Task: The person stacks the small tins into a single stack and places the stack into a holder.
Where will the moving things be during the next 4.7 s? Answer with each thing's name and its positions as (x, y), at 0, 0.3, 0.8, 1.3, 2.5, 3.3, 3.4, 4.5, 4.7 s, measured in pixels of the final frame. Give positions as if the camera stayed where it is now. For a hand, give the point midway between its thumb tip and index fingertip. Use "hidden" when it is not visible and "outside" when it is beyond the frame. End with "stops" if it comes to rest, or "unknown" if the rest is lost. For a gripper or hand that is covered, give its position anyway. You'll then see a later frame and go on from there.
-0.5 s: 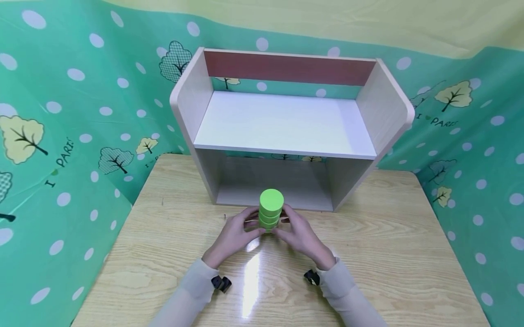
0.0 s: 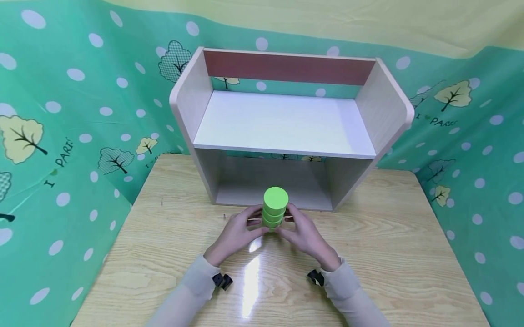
stack of green tins: (274, 207) (279, 205) (283, 202) (287, 196) (291, 178) (294, 167) (295, 164) (300, 137) (302, 129)
left hand: (265, 219) (268, 216) (271, 213) (275, 209) (278, 194) (279, 185) (279, 183) (283, 160) (285, 153)
right hand: (274, 219) (277, 216) (281, 213) (286, 210) (291, 195) (294, 186) (295, 184) (300, 160) (301, 153)

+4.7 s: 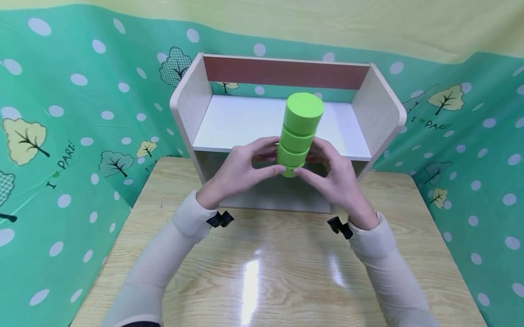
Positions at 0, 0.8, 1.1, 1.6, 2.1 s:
stack of green tins: (299, 132) (298, 107) (297, 105) (295, 103) (294, 99)
left hand: (282, 155) (283, 131) (282, 127) (281, 124) (280, 121)
right hand: (298, 155) (297, 130) (295, 127) (293, 124) (294, 122)

